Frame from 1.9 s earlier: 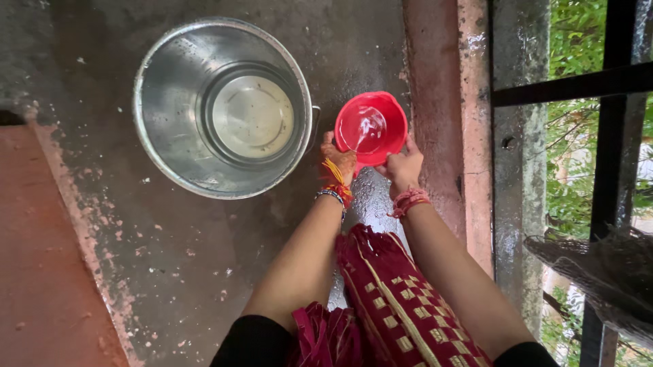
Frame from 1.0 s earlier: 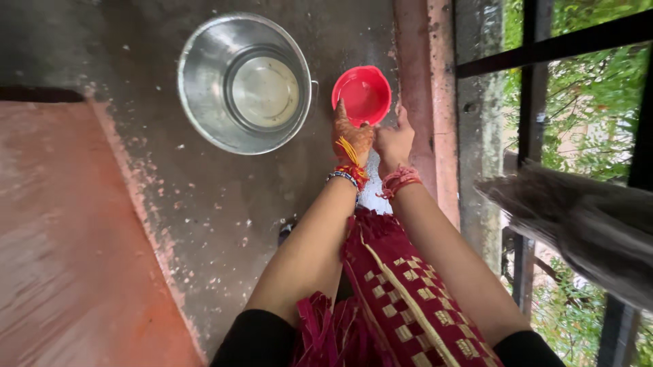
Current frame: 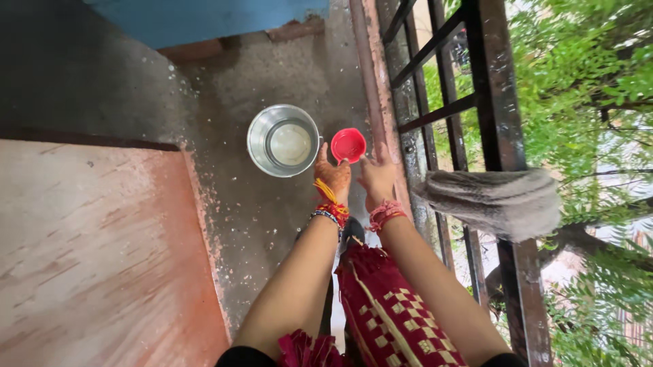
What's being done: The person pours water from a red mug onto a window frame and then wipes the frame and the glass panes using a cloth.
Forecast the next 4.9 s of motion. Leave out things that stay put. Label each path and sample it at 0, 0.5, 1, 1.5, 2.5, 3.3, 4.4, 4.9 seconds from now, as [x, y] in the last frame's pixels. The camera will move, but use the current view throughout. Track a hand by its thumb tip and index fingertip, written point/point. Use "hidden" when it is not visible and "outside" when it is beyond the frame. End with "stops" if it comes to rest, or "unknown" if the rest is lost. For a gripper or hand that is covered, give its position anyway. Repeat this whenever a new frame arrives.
left hand: [346, 159]/[323, 141] [331, 178]/[311, 156] [320, 204]/[299, 182] [300, 225]/[283, 195] [318, 248]/[309, 214] [378, 235]/[369, 201] [474, 211]/[471, 190] [435, 207]/[432, 188]
right hand: [360, 159]/[380, 145] [353, 174]/[378, 158] [356, 208]/[381, 184] [356, 241]/[375, 211] [421, 276]/[423, 243] [509, 243]/[498, 217] [555, 235]/[546, 218] [520, 221]/[512, 203]

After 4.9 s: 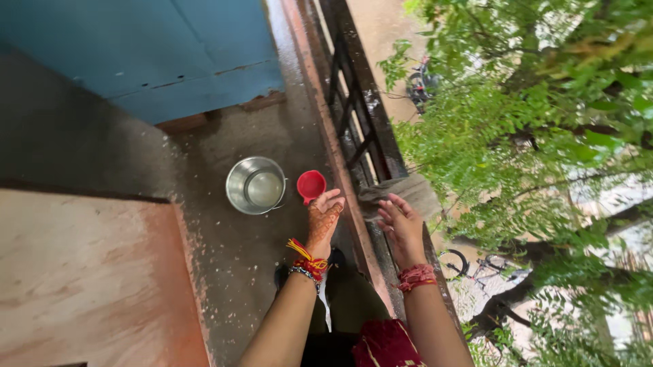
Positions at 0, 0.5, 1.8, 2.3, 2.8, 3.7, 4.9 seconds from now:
red plastic mug: [311, 185] [311, 185] [311, 185] [315, 187] [317, 189] [313, 176] [228, 180]
left hand: [341, 204]/[339, 192] [296, 209]/[294, 198] [310, 195]/[298, 188] [313, 195]/[296, 189] [310, 196]/[303, 186] [307, 193]/[296, 178] [230, 206]/[213, 190]
right hand: [389, 204]/[389, 195] [335, 204]/[337, 198] [316, 199]/[320, 196] [321, 197]/[334, 197] [324, 200]/[331, 192] [325, 192]/[330, 175] [260, 189]/[259, 176]

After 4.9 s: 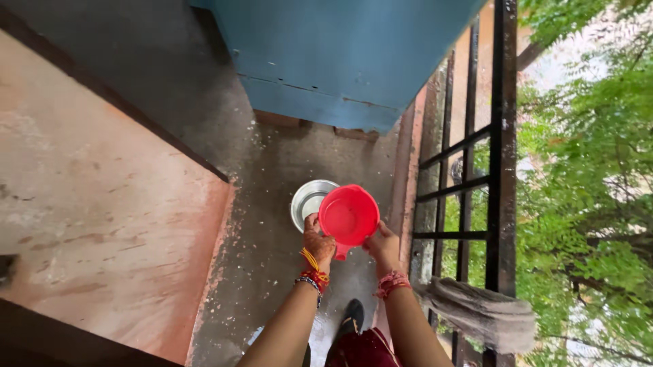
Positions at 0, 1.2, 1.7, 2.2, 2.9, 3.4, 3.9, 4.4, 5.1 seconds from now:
red plastic mug: [348, 215] [326, 221] [325, 217] [326, 224] [324, 224] [318, 217] stops
left hand: [330, 235]/[321, 213] [305, 226]/[303, 221] [307, 226]/[305, 220] [310, 235]/[309, 229] [317, 235]/[313, 224] [327, 241]/[318, 228] [326, 224]/[317, 209] [331, 214]/[319, 197] [340, 224]/[328, 204]
right hand: [366, 234]/[368, 220] [343, 236]/[347, 220] [340, 231]/[344, 220] [339, 234]/[341, 222] [333, 235]/[335, 229] [332, 232]/[331, 220] [339, 222]/[337, 209] [337, 214]/[335, 197] [348, 228]/[353, 209]

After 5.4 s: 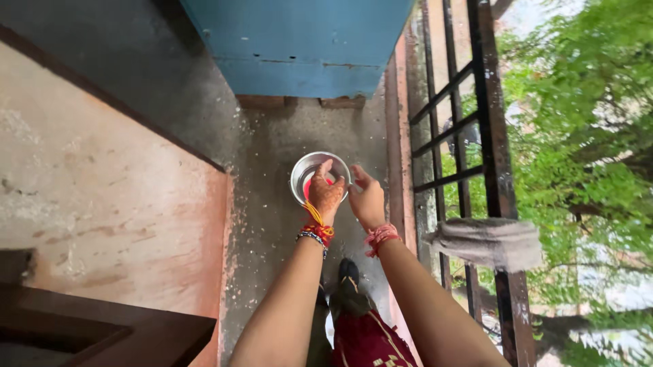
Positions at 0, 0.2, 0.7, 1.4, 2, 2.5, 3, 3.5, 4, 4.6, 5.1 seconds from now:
grey cloth: [486, 243] [486, 243] [486, 243] [486, 243] [486, 243] [486, 243] [481, 240] [478, 242] [481, 243] [483, 246] [473, 223]
left hand: [341, 178]/[331, 160] [347, 179]/[337, 159] [358, 182]/[348, 160] [428, 201]/[418, 180] [484, 226]/[479, 207] [495, 246]/[490, 226] [504, 246]/[498, 220] [501, 251]/[494, 221] [504, 253]/[495, 228] [498, 244]/[494, 234] [474, 220]/[473, 207]
right hand: [352, 186]/[354, 166] [354, 189]/[362, 169] [372, 188]/[382, 166] [445, 208]/[454, 189] [501, 239]/[511, 224] [517, 258]/[529, 246] [521, 260]/[534, 251] [515, 260]/[524, 262] [524, 257]/[524, 265] [525, 251]/[524, 256] [514, 235]/[507, 234]

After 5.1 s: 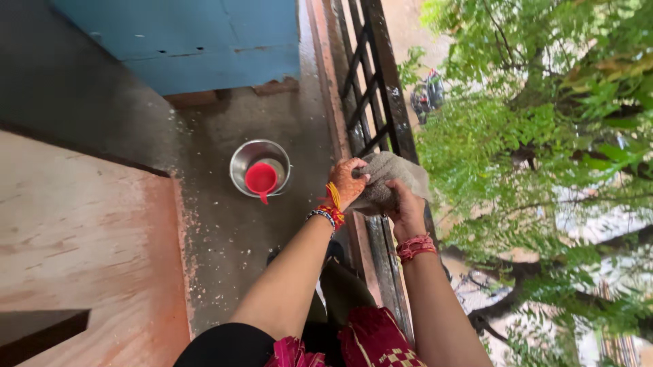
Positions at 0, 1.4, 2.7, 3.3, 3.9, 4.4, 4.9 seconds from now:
grey cloth: [388, 181] [203, 151] [7, 131] outside outside outside outside
left hand: [368, 176]/[365, 164] [141, 165]/[139, 101] outside outside outside outside unknown
right hand: [391, 182]/[390, 183] [145, 136]/[148, 139] outside outside outside outside outside

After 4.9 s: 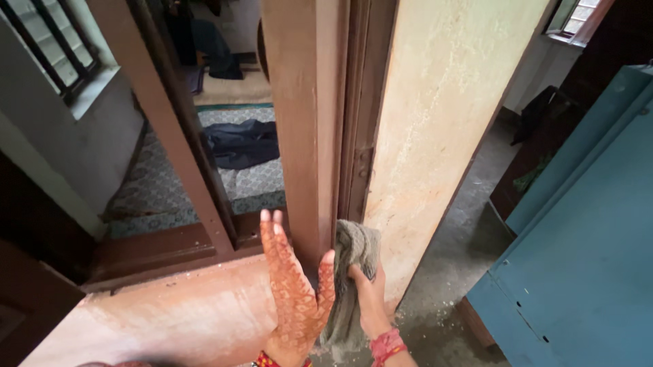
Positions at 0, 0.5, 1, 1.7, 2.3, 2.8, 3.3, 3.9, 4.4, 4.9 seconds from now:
grey cloth: [350, 270] [359, 226] [330, 230] [318, 242] [319, 188] [320, 242] [318, 260] [305, 239] [318, 107] [322, 212]
brown wooden window shutter: [306, 138] [295, 136] [272, 146] [250, 140] [251, 134] [246, 133] [254, 139] [251, 139] [257, 149] [268, 147]
left hand: [330, 257]/[282, 227] [319, 259]/[282, 233] [279, 249]/[244, 227] [257, 241]/[228, 218] [259, 241]/[227, 217] [247, 239]/[219, 215] [247, 233]/[224, 212] [247, 233]/[220, 213] [251, 232]/[224, 210] [250, 232]/[225, 210]
right hand: [351, 267]/[356, 249] [360, 221]/[378, 194] [323, 232]/[344, 194] [315, 235]/[341, 201] [314, 168]/[368, 142] [314, 236]/[352, 220] [317, 245]/[333, 228] [302, 229]/[331, 187] [305, 98]/[357, 52] [314, 198]/[356, 176]

